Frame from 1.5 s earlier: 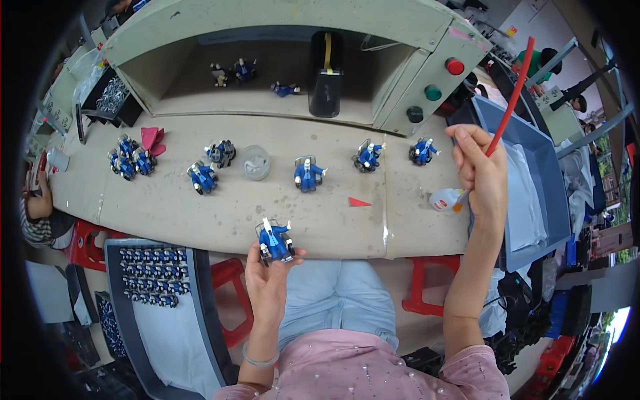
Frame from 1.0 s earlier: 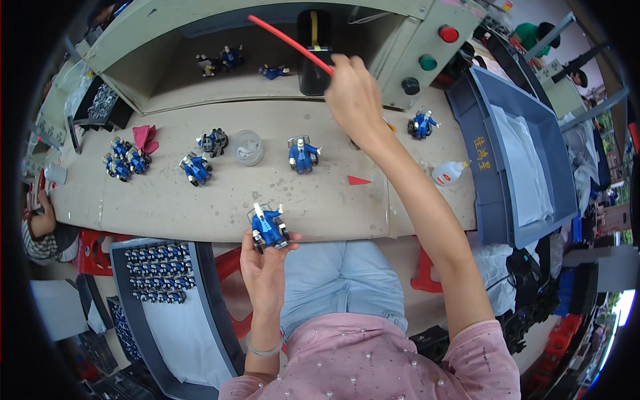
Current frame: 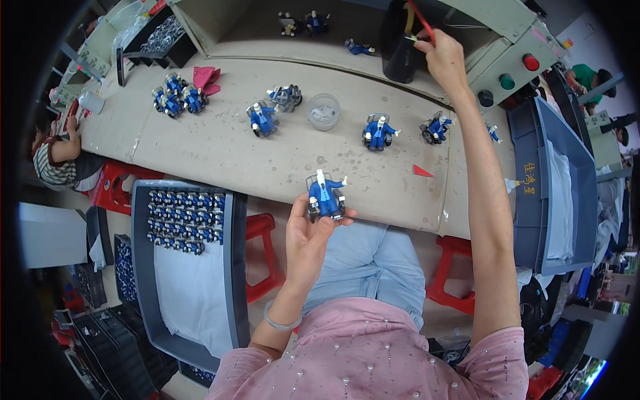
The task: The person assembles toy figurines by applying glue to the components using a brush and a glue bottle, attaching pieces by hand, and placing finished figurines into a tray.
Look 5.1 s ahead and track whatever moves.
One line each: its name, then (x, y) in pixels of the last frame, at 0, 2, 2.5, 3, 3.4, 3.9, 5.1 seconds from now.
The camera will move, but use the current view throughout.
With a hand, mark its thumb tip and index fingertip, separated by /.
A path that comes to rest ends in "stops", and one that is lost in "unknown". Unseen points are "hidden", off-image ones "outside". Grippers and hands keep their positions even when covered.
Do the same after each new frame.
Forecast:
red-handled paintbrush: (424, 24) (594, 153) (594, 185) (581, 191) (589, 188) (591, 196) (498, 241)
blue wheelchair figurine: (325, 197) (484, 134) stops
blue wheelchair figurine: (493, 133) (493, 133) (502, 160) (498, 141) stops
blue wheelchair figurine: (436, 128) (436, 128) (436, 128) (436, 128) (436, 128) (437, 125) (388, 212)
left hand: (329, 213)/(328, 191) (504, 160)/(510, 151) (499, 158)/(507, 147) (501, 133)/(508, 127) (515, 129)/(521, 123) (443, 138)/(442, 102) (391, 240)/(379, 187)
right hand: (416, 41)/(425, 36) (583, 142)/(575, 141) (597, 173)/(581, 165) (596, 171)/(579, 168) (593, 185)/(581, 182) (598, 193)/(584, 170) (459, 235)/(454, 220)

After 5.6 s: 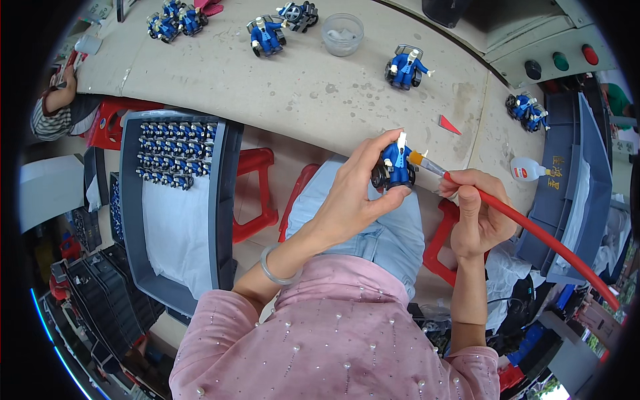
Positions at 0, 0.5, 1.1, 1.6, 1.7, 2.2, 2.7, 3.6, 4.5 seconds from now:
red-handled paintbrush: (520, 220) (525, 211) (545, 225) (543, 215) (542, 213) (530, 195) (539, 218) (472, 205) (510, 228)
blue wheelchair figurine: (396, 164) (398, 168) (393, 167) (387, 165) (390, 166) (399, 174) (397, 172) (407, 174) (405, 164)
left hand: (404, 193)/(397, 133) (410, 201)/(402, 140) (408, 201)/(391, 136) (411, 201)/(386, 137) (411, 203)/(390, 137) (406, 203)/(409, 146) (412, 204)/(404, 146) (423, 208)/(411, 144) (414, 191)/(409, 139)
right hand: (454, 184)/(456, 176) (461, 181)/(460, 174) (508, 204)/(493, 202) unknown

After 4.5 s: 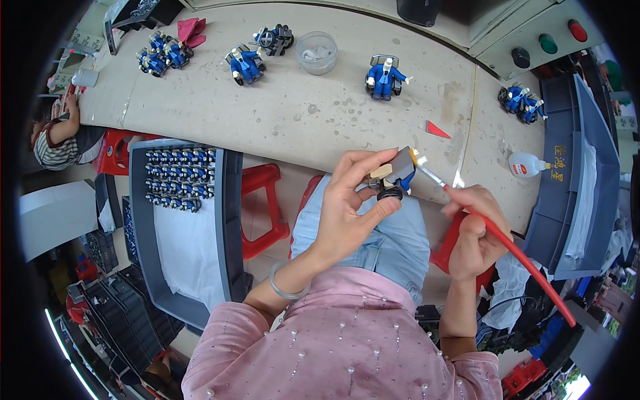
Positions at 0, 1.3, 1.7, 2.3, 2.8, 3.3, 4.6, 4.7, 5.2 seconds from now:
red-handled paintbrush: (500, 236) (517, 202) (473, 211) (473, 202) (471, 200) (466, 192) (461, 193) (461, 195) (461, 201)
blue wheelchair figurine: (395, 175) (396, 174) (402, 176) (403, 172) (402, 171) (402, 189) (411, 198) (411, 198) (415, 208)
left hand: (402, 203)/(393, 151) (402, 204)/(390, 153) (397, 201)/(383, 156) (404, 212)/(375, 141) (402, 205)/(376, 144) (366, 172)/(403, 179) (381, 182)/(427, 216) (383, 181)/(428, 217) (396, 189)/(411, 186)
right hand: (476, 218)/(452, 194) (495, 172)/(480, 161) (428, 176)/(445, 169) (439, 176)/(461, 182) (436, 170)/(461, 177) (420, 168)/(444, 171) (428, 156)/(436, 159) (432, 154)/(436, 157) (430, 160)/(432, 162)

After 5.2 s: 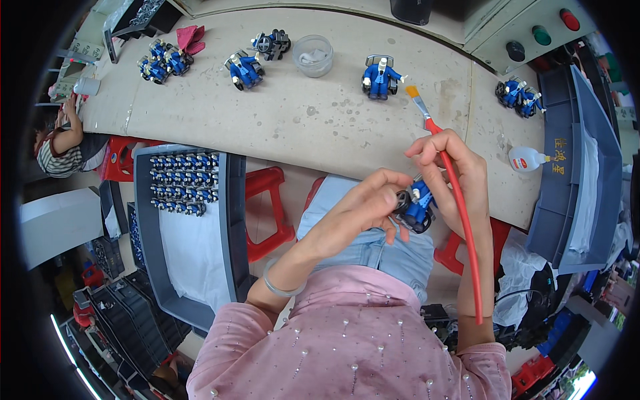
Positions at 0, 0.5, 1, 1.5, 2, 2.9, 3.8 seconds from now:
red-handled paintbrush: (459, 196) (561, 228) (591, 187) hidden hidden (598, 193) (595, 194)
blue wheelchair figurine: (414, 205) (402, 194) (301, 175) (226, 187) (196, 219) (204, 216) (200, 212)
left hand: (393, 187)/(409, 184) (385, 183)/(407, 190) (306, 159)/(340, 147) (269, 177)/(265, 152) (209, 216)/(202, 208) (212, 219)/(210, 206) (198, 205)/(189, 205)
right hand: (426, 156)/(428, 158) (552, 170)/(541, 161) (591, 162)/(590, 156) (585, 146)/(583, 140) (591, 164)/(591, 157) (590, 171)/(591, 167) (591, 175)/(591, 170)

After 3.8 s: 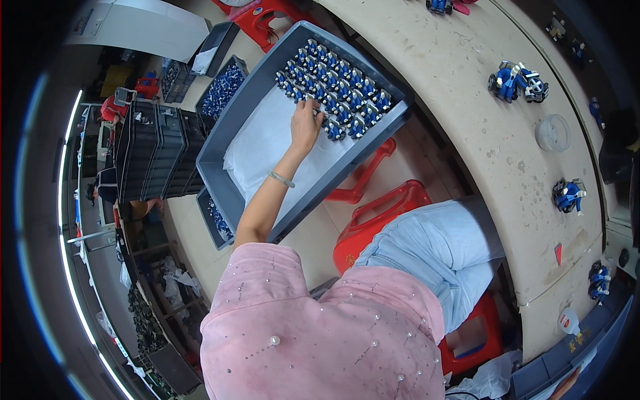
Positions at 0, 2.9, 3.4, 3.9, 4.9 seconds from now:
red-handled paintbrush: (564, 385) hidden hidden hidden (566, 346)
left hand: (322, 115)/(314, 108) (279, 96)/(285, 95) (281, 80)/(294, 78) (262, 81)/(276, 76) outside

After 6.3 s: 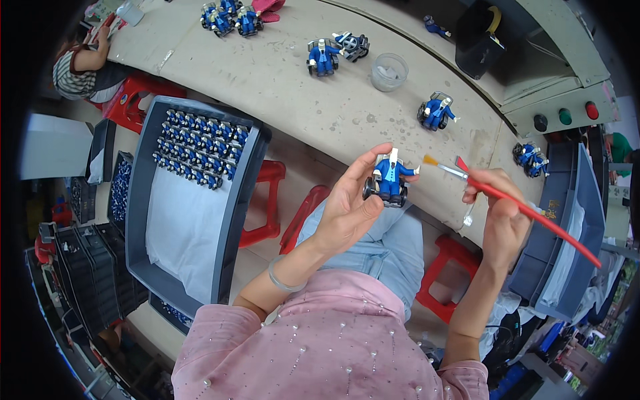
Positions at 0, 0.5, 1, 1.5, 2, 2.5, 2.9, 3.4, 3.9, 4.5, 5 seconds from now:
red-handled paintbrush: (515, 203) (498, 254) (484, 237) (487, 236) (489, 229) (498, 192) (476, 157) (480, 150) stops
blue wheelchair figurine: (389, 179) (412, 181) (422, 191) (419, 191) (421, 191) hidden hidden hidden (442, 188) (449, 184) (447, 185)
small blue figurine arm: (409, 171) (429, 176) (438, 188) (454, 192) (475, 177) (479, 152) stops
white glue bottle with yellow nozzle: (527, 210) (527, 210) (527, 210) (527, 210) (527, 210) (527, 210) (527, 210) (527, 210) (531, 212) (498, 216) (503, 216)
left hand: (386, 200)/(388, 145) (415, 206)/(405, 149) (426, 214)/(417, 162) (425, 215)/(417, 163) (420, 210)/(419, 161) (354, 366)/(380, 353) outside (324, 335)/(303, 307) (424, 168)/(447, 169) (447, 177)/(457, 166) (444, 173)/(455, 171)
right hand: (508, 202)/(474, 172) (458, 237)/(456, 211) (458, 202)/(465, 193) (458, 199)/(467, 202) (478, 185)/(484, 189) (493, 171)/(493, 157) (480, 143)/(470, 127) (527, 217)/(549, 223) (524, 208)/(537, 203) (497, 224)/(494, 212) (493, 214)/(506, 204)

